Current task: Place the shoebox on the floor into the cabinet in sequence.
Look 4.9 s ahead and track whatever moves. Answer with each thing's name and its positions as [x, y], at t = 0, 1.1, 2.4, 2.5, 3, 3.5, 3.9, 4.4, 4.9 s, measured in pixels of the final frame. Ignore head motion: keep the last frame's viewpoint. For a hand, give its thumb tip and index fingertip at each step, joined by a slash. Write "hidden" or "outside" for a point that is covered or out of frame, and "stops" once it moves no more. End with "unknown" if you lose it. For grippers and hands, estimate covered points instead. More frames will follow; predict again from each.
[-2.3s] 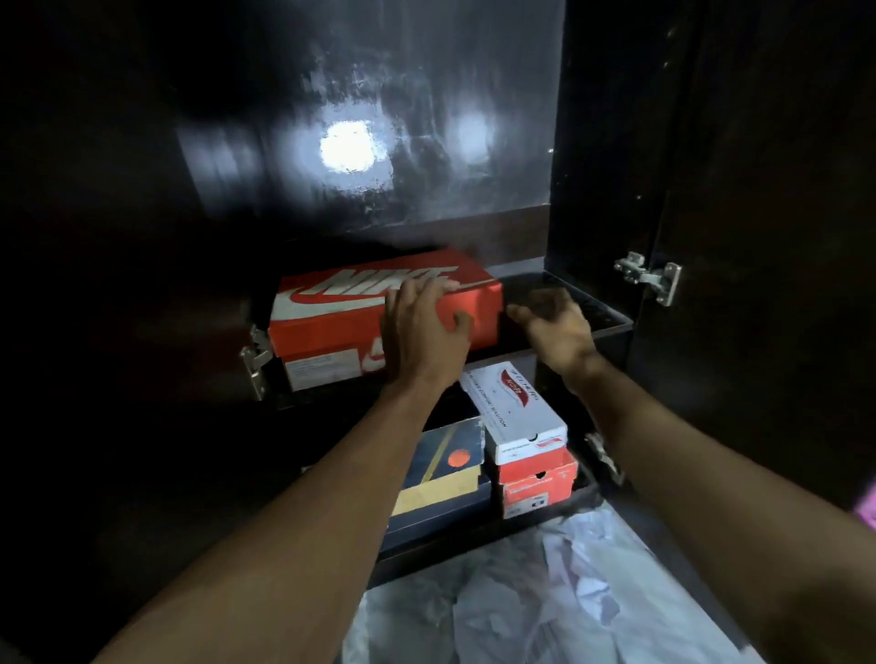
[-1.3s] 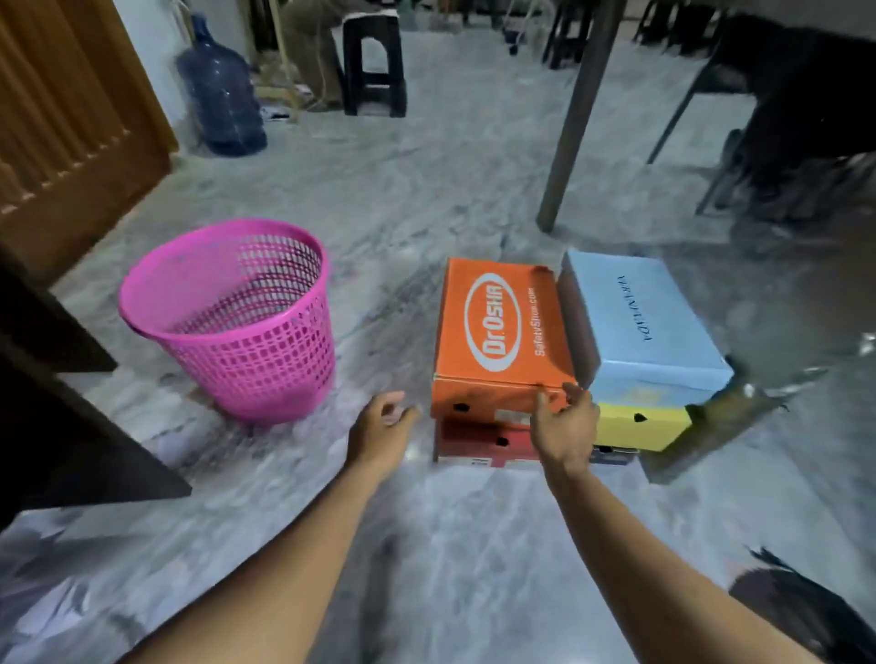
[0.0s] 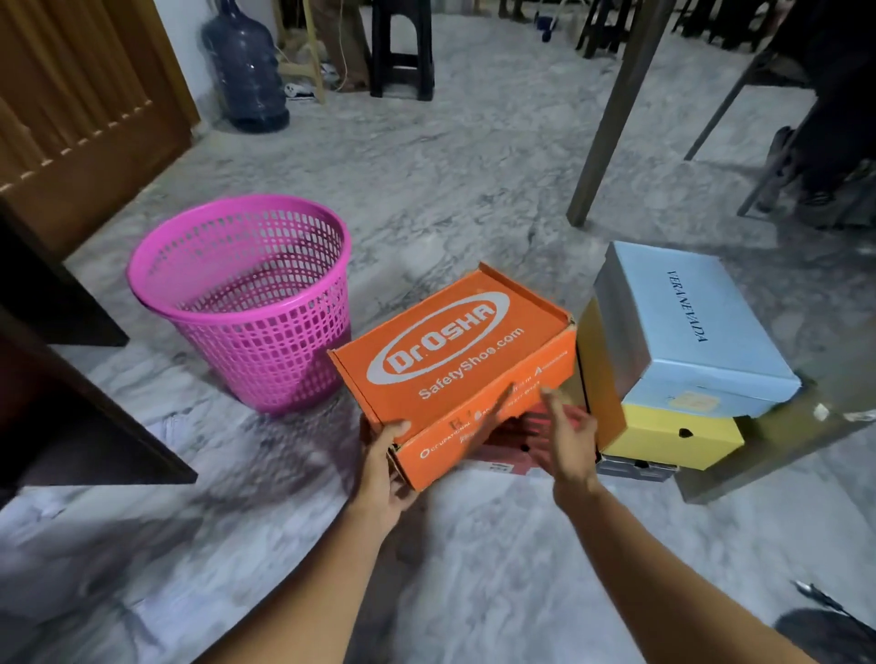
tan and red Skechers shoebox: [504, 445] [504, 445] [504, 445] [504, 445] [504, 445] [504, 445] [504, 445] [504, 445] [489, 407]
right hand: [540, 386]/[552, 406] [46, 433]/[97, 349] unknown

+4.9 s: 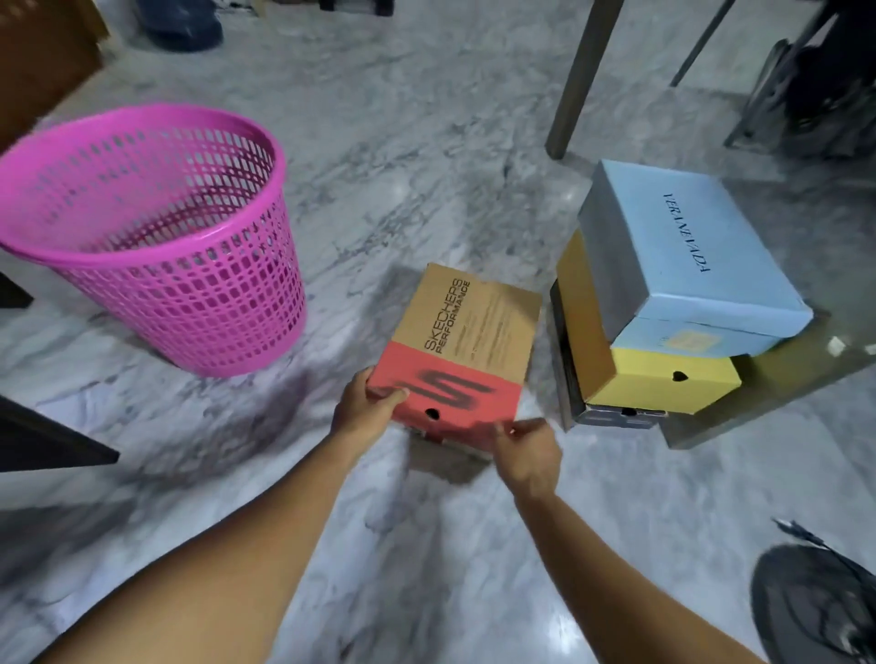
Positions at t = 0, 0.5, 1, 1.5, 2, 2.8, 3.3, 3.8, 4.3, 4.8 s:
tan and red Skechers shoebox: [458, 356] [359, 389] [321, 426] outside hidden hidden hidden hidden hidden hidden
left hand: [409, 390]/[386, 373] [316, 440]/[296, 438] [219, 461]/[234, 470] outside unknown
right hand: [495, 423]/[501, 440] [422, 391]/[468, 374] [424, 405]/[445, 388] outside/[204, 525] unknown

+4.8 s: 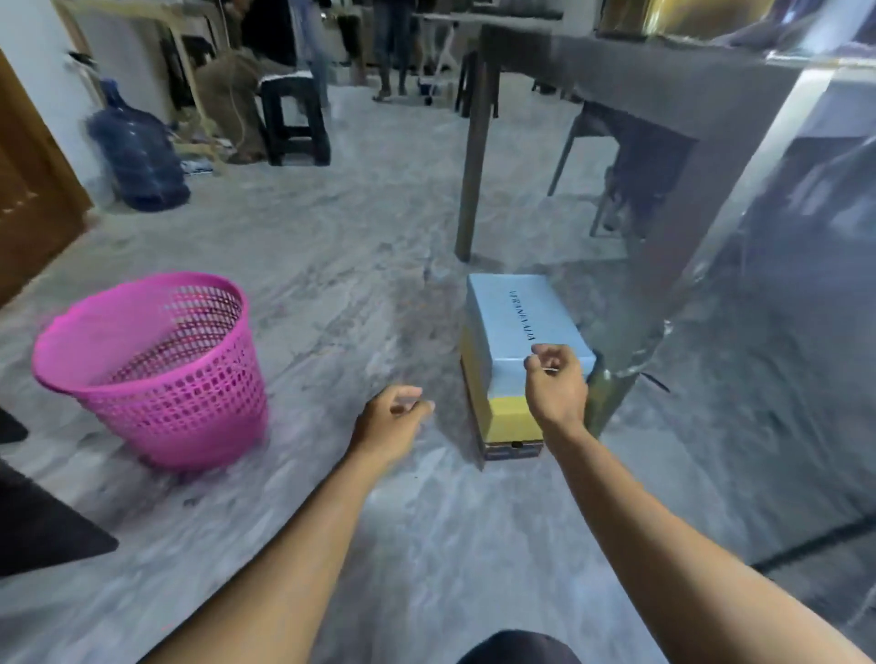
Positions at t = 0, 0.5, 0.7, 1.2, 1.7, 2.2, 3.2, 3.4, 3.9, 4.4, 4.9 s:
light blue Veranevada shoebox: [526, 329] [519, 317] [515, 321] [432, 297] [62, 187] hidden outside outside outside stops
left hand: [432, 401]/[426, 394] [492, 334]/[480, 343] [479, 344]/[472, 352] [388, 357]/[389, 348] outside unknown
right hand: [528, 361]/[527, 352] [550, 344]/[576, 349] [544, 352]/[565, 360] [469, 345]/[483, 335] [159, 341]/[207, 267] unknown

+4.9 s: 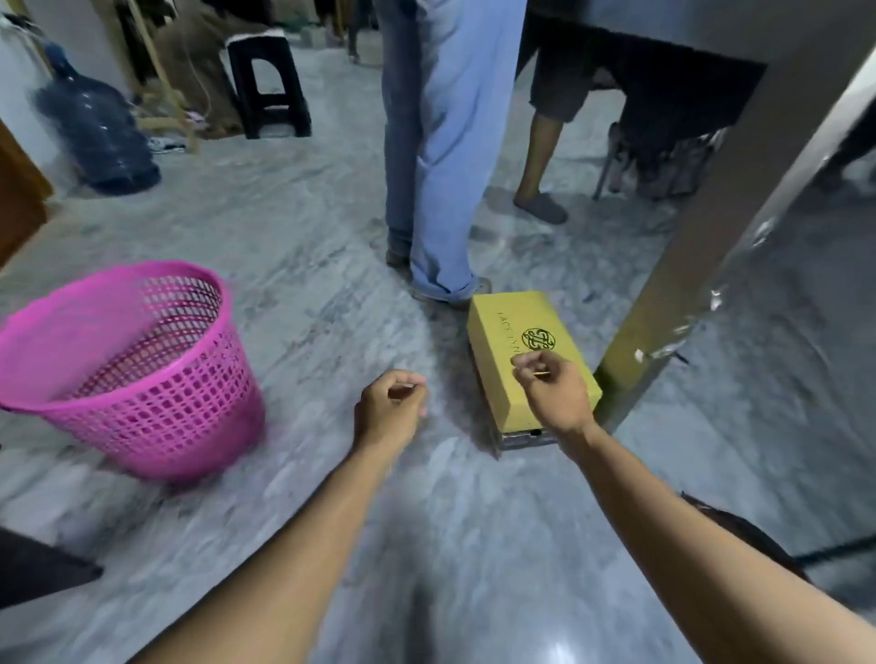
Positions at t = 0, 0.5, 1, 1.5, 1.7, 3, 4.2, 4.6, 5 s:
yellow Lace Lynelle shoebox: [528, 353] [533, 362] [494, 387] [239, 379] [6, 418] hidden hidden hidden hidden
black Skechers GoWalk shoebox: [521, 440] [521, 440] [521, 440] [521, 440] [521, 440] [521, 440] [521, 440] [521, 440] [519, 382]
left hand: [424, 387]/[428, 384] [521, 389]/[500, 400] [455, 429]/[432, 417] [193, 546]/[187, 466] outside unknown
right hand: [518, 375]/[509, 369] [567, 392]/[591, 397] [518, 438]/[533, 429] [303, 493]/[308, 406] [142, 548]/[124, 416] unknown

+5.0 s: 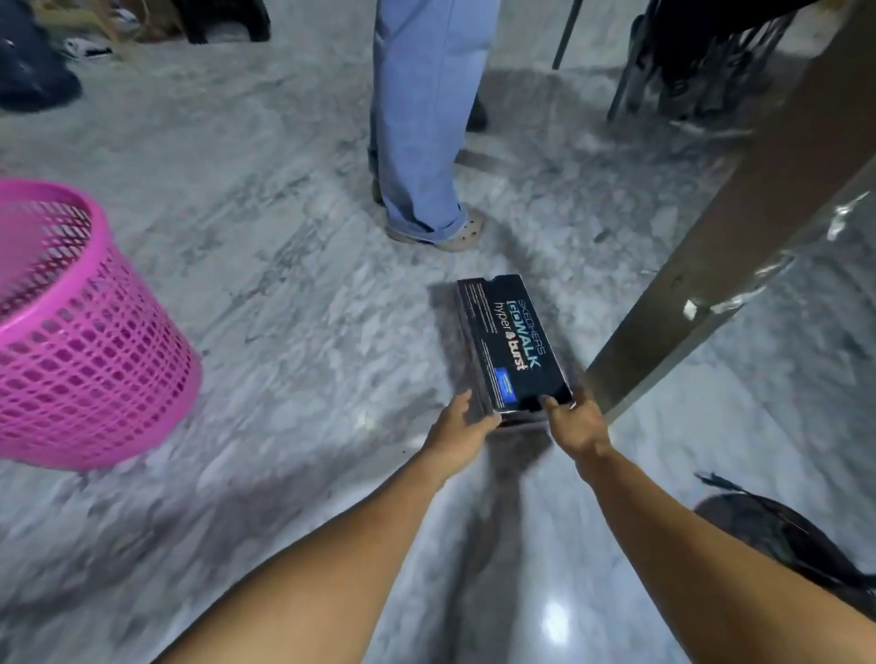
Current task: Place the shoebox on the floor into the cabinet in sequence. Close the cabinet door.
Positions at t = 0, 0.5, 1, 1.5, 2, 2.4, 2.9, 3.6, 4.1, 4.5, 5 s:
black Skechers GoWalk shoebox: [512, 346] [469, 389] [291, 336] hidden hidden hidden hidden hidden hidden hidden hidden
left hand: [502, 415]/[474, 393] [441, 430]/[427, 440] [282, 425]/[247, 375] unknown
right hand: [545, 403]/[561, 390] [481, 447]/[512, 441] [330, 475]/[367, 404] unknown

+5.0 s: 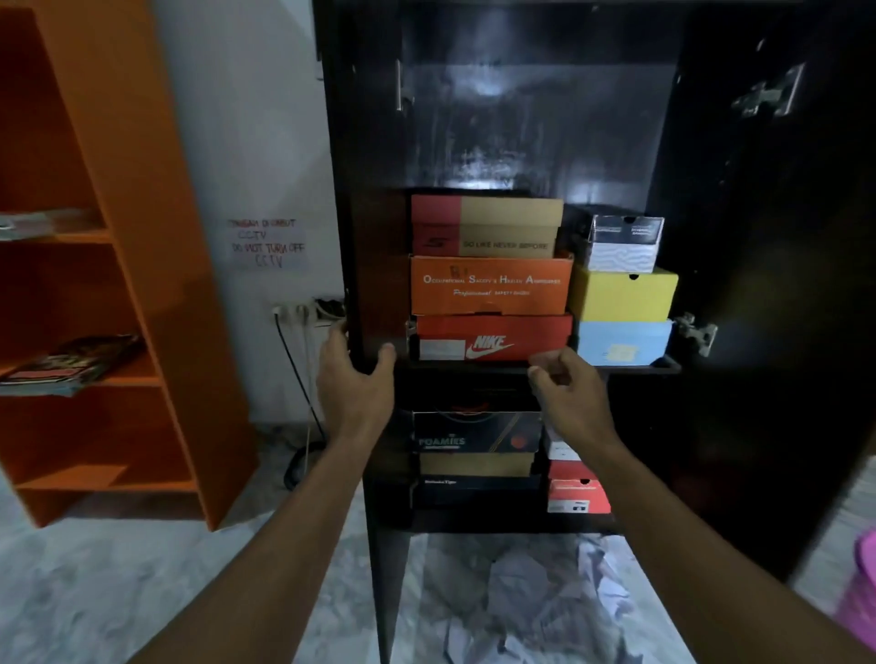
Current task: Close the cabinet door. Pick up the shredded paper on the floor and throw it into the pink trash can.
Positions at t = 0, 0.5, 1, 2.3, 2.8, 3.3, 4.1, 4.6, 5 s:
dark cabinet door with silver handle: [363, 301] [446, 270] [454, 257] [472, 235] [451, 228] [450, 219] [478, 444] stops
dark cabinet door with silver handle: [794, 315] [794, 315] outside [696, 216] [678, 211] [673, 212] [626, 335] stops
left hand: [389, 343]/[362, 321] [525, 344]/[474, 312] [557, 271]/[506, 223] [577, 76]/[583, 87] [569, 91]/[573, 95] [570, 100]/[564, 101] [615, 292]/[609, 265] [615, 505]/[611, 484] [597, 651]/[559, 591]
right hand: [534, 368]/[532, 366] [821, 379]/[853, 373] outside [663, 71]/[653, 69] [622, 78]/[621, 78] [623, 91]/[627, 91] [652, 244]/[645, 245] [708, 483]/[703, 482] [672, 614]/[709, 604]

